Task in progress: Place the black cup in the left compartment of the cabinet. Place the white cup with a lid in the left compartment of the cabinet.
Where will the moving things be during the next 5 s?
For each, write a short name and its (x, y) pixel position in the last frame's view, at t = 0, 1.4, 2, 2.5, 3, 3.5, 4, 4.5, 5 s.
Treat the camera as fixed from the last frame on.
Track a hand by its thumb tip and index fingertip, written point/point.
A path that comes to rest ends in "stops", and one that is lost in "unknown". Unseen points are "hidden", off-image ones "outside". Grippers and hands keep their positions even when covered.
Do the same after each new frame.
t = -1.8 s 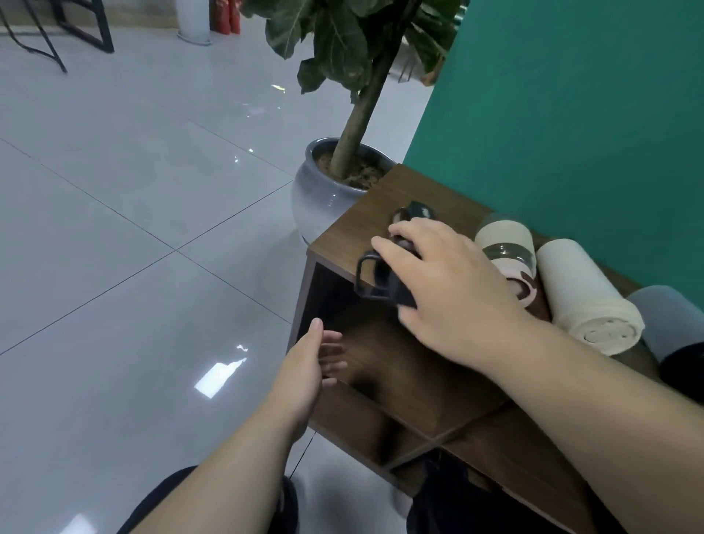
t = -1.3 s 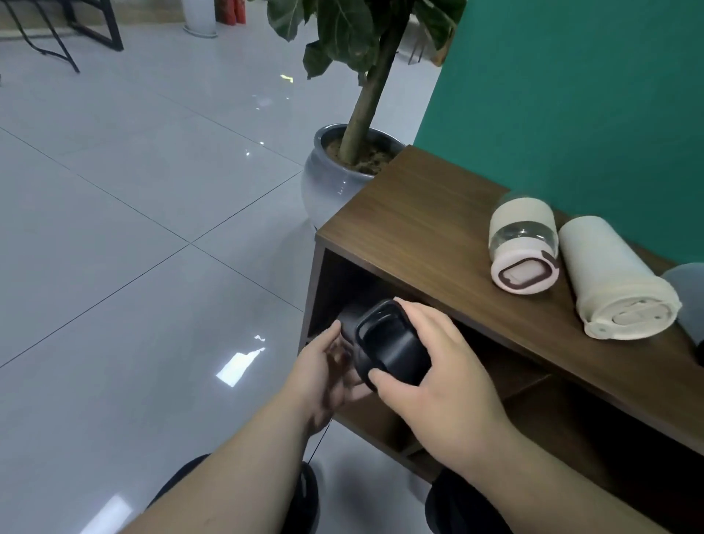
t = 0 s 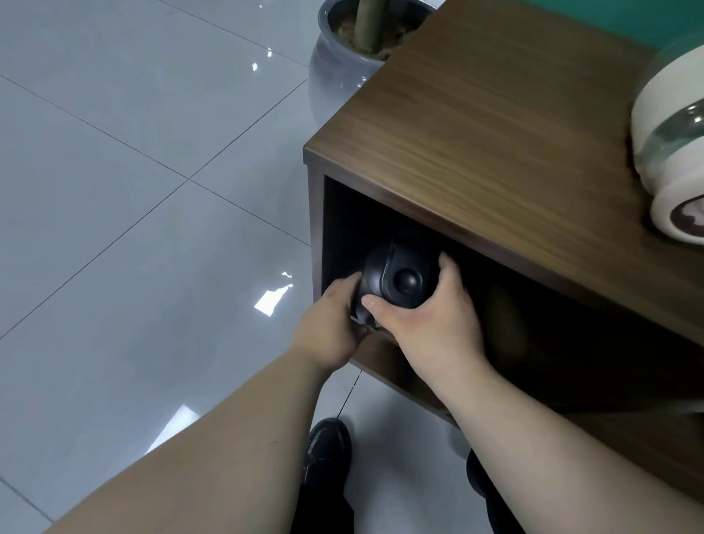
glass cup with white sleeve and pinkish lid: (675, 143) (675, 143) (675, 143) (675, 143) (687, 112) (607, 366) (490, 363) (468, 346) (479, 327)
left hand: (374, 322)/(372, 296) (357, 314)/(366, 280) (381, 353)/(363, 318) (512, 435)/(459, 378) (509, 360)/(513, 331) (525, 453)/(513, 290) (451, 431)/(470, 348) (460, 401)/(456, 333) (455, 371)/(438, 310)
right hand: (361, 301)/(425, 246) (364, 303)/(436, 257) (477, 392)/(497, 330) outside (681, 160)/outside unknown

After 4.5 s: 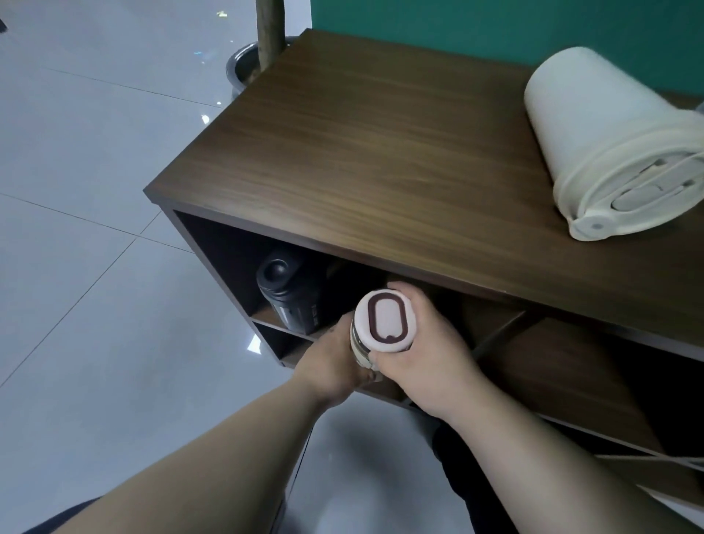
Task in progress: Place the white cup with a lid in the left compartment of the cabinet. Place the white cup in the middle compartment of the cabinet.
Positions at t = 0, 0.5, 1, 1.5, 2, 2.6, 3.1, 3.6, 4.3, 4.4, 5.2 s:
glass cup with white sleeve and pinkish lid: (381, 330) (385, 311) (387, 310) stops
white travel tumbler: (616, 143) (616, 143) (616, 143) (616, 143) (616, 143) (616, 143) (598, 118) outside (554, 393) (559, 379) (535, 359)
left hand: (385, 382)/(375, 322) (378, 357)/(356, 305) (373, 350)/(355, 302) (373, 353)/(357, 299) (369, 367)/(354, 297) (407, 416)/(398, 364) (490, 372)/(499, 346) (525, 420)/(515, 358) (535, 441)/(519, 383) (546, 431)/(532, 377) (517, 393)/(502, 351)
right hand: (370, 357)/(381, 285) (374, 331)/(370, 303) (363, 323)/(392, 286) (364, 323)/(399, 283) (367, 341)/(406, 282) (574, 390)/(593, 348) (559, 165)/outside unknown

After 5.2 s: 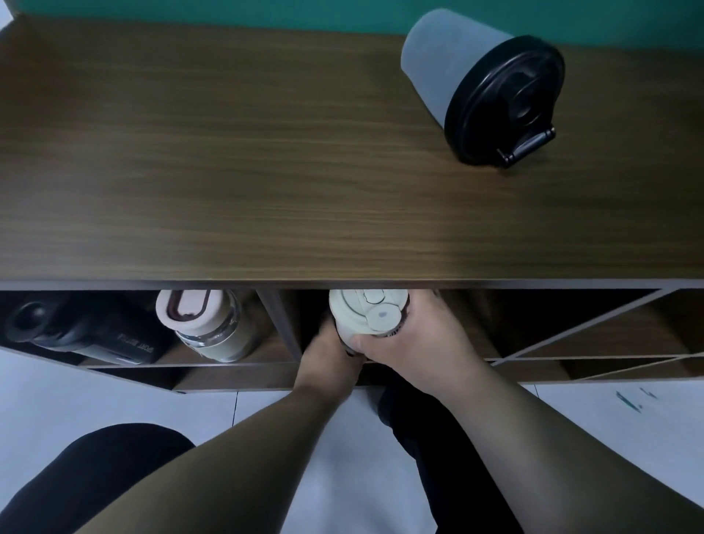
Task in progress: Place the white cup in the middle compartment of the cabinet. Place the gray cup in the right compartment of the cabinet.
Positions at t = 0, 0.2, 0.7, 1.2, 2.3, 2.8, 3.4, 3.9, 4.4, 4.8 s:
gray shaker cup with black lid: (484, 90) (484, 90) (484, 90) (484, 90) (467, 67) (520, 220) (485, 381) (470, 321) stops
left hand: (367, 350)/(351, 315) (369, 350)/(347, 312) (373, 345)/(349, 310) (379, 347)/(360, 309) (361, 382)/(363, 344) (369, 369)/(379, 347) (482, 456)/(464, 359) (474, 356)/(465, 327) (463, 354)/(448, 312) (459, 351)/(444, 318)
right hand: (348, 343)/(371, 291) (346, 341)/(378, 284) (345, 342)/(391, 282) (346, 339)/(390, 286) (412, 118)/(578, 11) (579, 269)/outside (494, 459)/(542, 308) (461, 356)/(506, 279) (474, 347)/(490, 280) (478, 349)/(489, 285)

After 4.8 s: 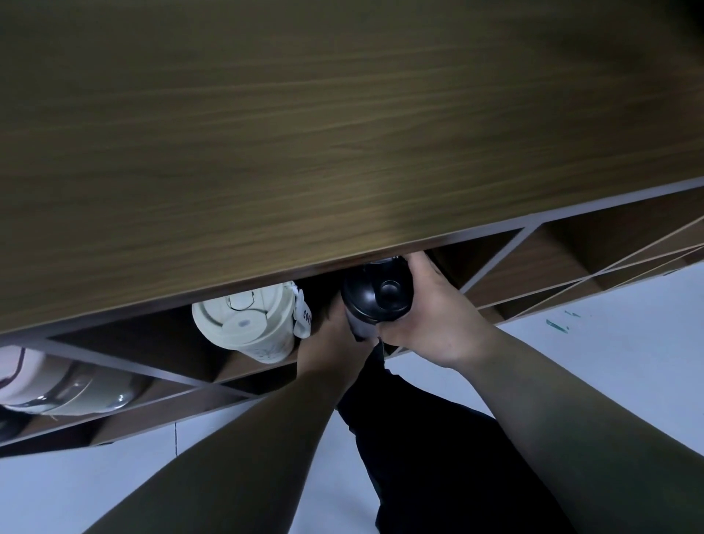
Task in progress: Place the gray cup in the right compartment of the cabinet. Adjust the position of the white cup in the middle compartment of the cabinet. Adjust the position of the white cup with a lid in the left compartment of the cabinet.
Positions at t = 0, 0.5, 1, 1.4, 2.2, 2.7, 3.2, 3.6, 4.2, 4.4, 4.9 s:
glass cup with white sleeve and pinkish lid: (64, 383) (64, 383) (64, 383) (64, 383) (64, 383) (64, 383) (64, 383) (64, 383) (64, 383) (51, 361) (38, 362)
white travel tumbler: (249, 320) (249, 320) (249, 320) (249, 320) (249, 320) (255, 312) (263, 306) (264, 313) (293, 309) stops
gray shaker cup with black lid: (375, 295) (378, 297) (379, 298) (377, 295) (395, 284) stops
left hand: (377, 328)/(359, 296) (378, 331)/(355, 295) (402, 336)/(353, 284) (391, 327)/(366, 278) (276, 414)/(208, 339) (266, 355)/(225, 296) (262, 345)/(230, 292) (257, 386)/(223, 326) (32, 448)/outside (34, 425)/outside (43, 405)/(29, 346)
right hand: (377, 327)/(379, 256) (385, 329)/(382, 258) (377, 335)/(388, 250) (369, 332)/(389, 254) (246, 389)/(266, 264) (222, 356)/(259, 274) (214, 359)/(252, 277) (216, 395)/(248, 291) outside outside/(24, 331) outside

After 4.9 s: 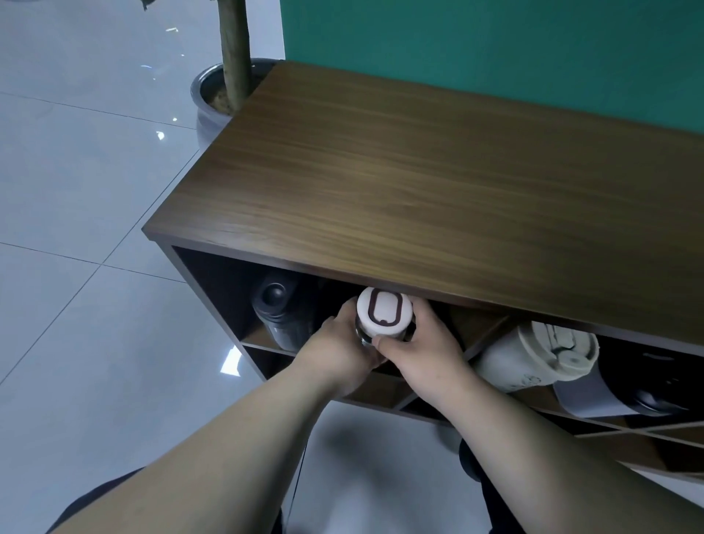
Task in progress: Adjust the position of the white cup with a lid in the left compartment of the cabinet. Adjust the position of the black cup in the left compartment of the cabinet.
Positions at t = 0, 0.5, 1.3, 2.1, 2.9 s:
left hand: (397, 349)/(374, 303) (396, 347)/(375, 306) (277, 361)/(260, 339) (290, 329)/(269, 280) (290, 328)/(264, 301)
right hand: (375, 343)/(381, 304) (375, 341)/(383, 305) (289, 377)/(314, 286) (266, 324)/(292, 286) (269, 325)/(298, 278)

